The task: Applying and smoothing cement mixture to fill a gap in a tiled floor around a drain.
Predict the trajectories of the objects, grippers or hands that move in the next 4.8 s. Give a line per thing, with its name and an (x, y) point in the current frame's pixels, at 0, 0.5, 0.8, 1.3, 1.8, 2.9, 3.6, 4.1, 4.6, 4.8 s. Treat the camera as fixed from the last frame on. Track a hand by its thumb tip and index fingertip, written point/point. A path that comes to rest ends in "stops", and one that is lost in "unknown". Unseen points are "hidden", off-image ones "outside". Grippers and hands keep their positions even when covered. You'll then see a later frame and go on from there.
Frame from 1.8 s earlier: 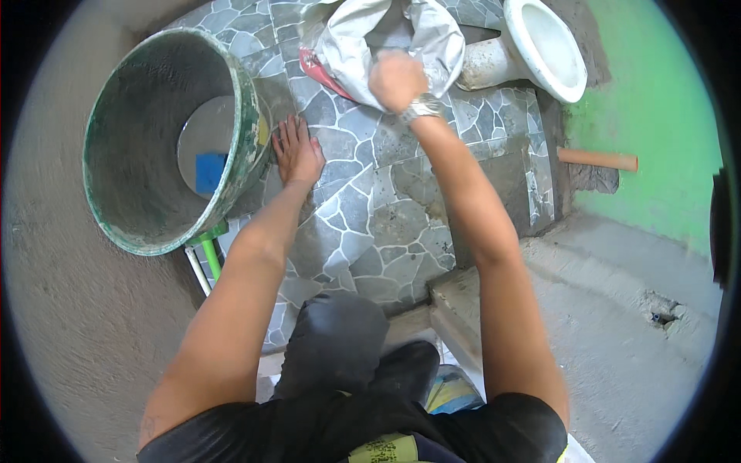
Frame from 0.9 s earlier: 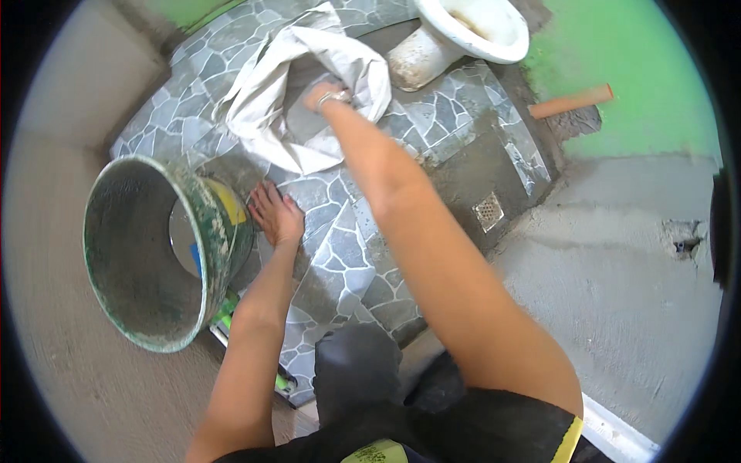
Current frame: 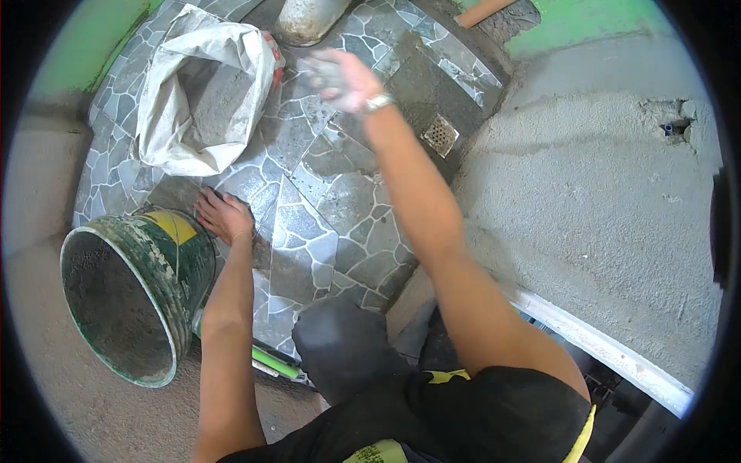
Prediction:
right hand: (316, 54)/(312, 61) (424, 76)/(418, 77) (422, 62)/(420, 65) (446, 69)/(440, 65) (441, 93)/(435, 91) (189, 118)/(199, 109) (397, 129)/(399, 134) (375, 124)/(370, 124) (416, 88)/(412, 84) (410, 106)/(403, 105)

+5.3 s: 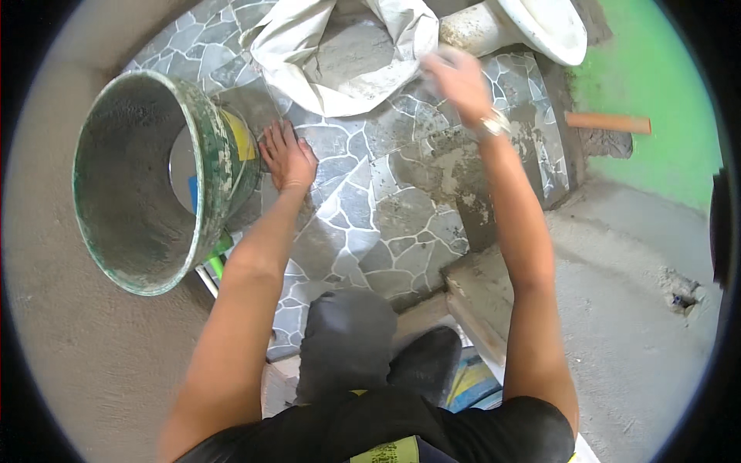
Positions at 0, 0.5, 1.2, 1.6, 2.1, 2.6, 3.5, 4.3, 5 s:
right hand: (427, 62)/(425, 70) (319, 57)/(325, 51) (443, 121)/(434, 129) (492, 169)/(490, 164) (502, 184)/(495, 179) (527, 169)/(524, 169) (316, 55)/(322, 52) (505, 166)/(501, 166) (523, 145)/(519, 142)

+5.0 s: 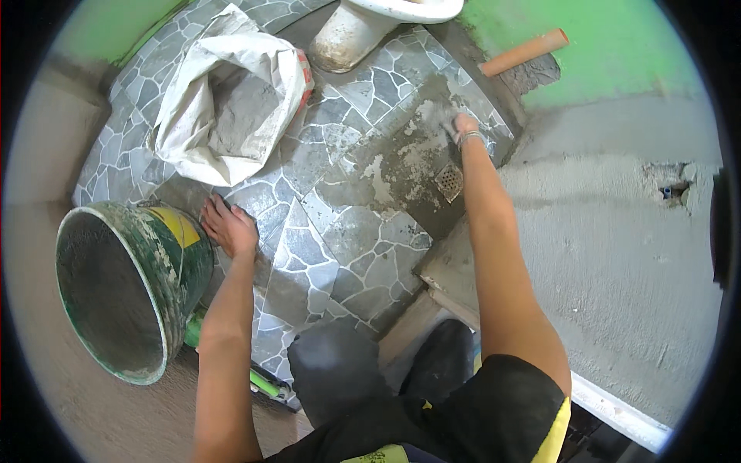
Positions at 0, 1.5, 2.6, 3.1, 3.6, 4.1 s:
blue-handled trowel: hidden (517, 408) (530, 411) (450, 362) (401, 254) (379, 235)
left hand: (234, 204)/(215, 193) (231, 195)/(212, 186) (228, 187)/(213, 181) (230, 195)/(218, 187) stops
right hand: (451, 117)/(446, 116) (384, 227)/(400, 206) (523, 417)/(523, 418) (448, 386)/(455, 369) (393, 271)/(405, 256) (378, 253)/(390, 236)

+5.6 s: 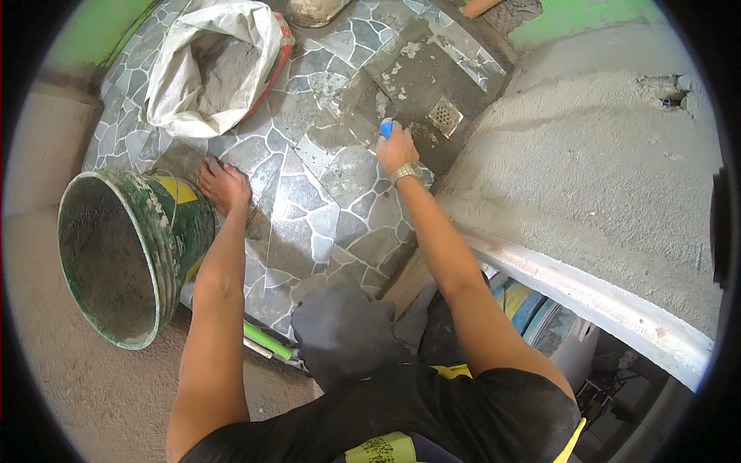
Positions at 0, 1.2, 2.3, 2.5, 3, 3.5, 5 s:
blue-handled trowel: (383, 112) (447, 53) (443, 51) (440, 62) (454, 52) (440, 58) (411, 120)
right hand: (384, 135)/(394, 126) (429, 68)/(439, 67) (435, 64)/(443, 63) (435, 76)/(443, 73) (448, 65)/(455, 64) (440, 75)/(444, 66) (406, 149)/(415, 134)

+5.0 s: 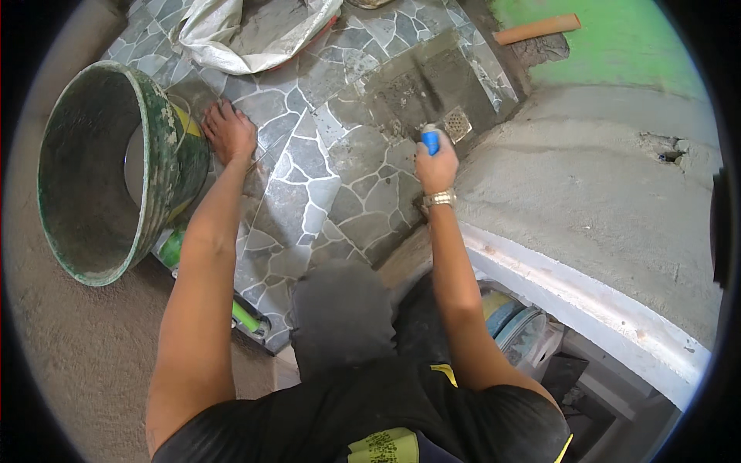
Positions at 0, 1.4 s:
blue-handled trowel: (431, 117) (487, 111)
right hand: (420, 141)/(431, 130) (445, 112)/(458, 114)

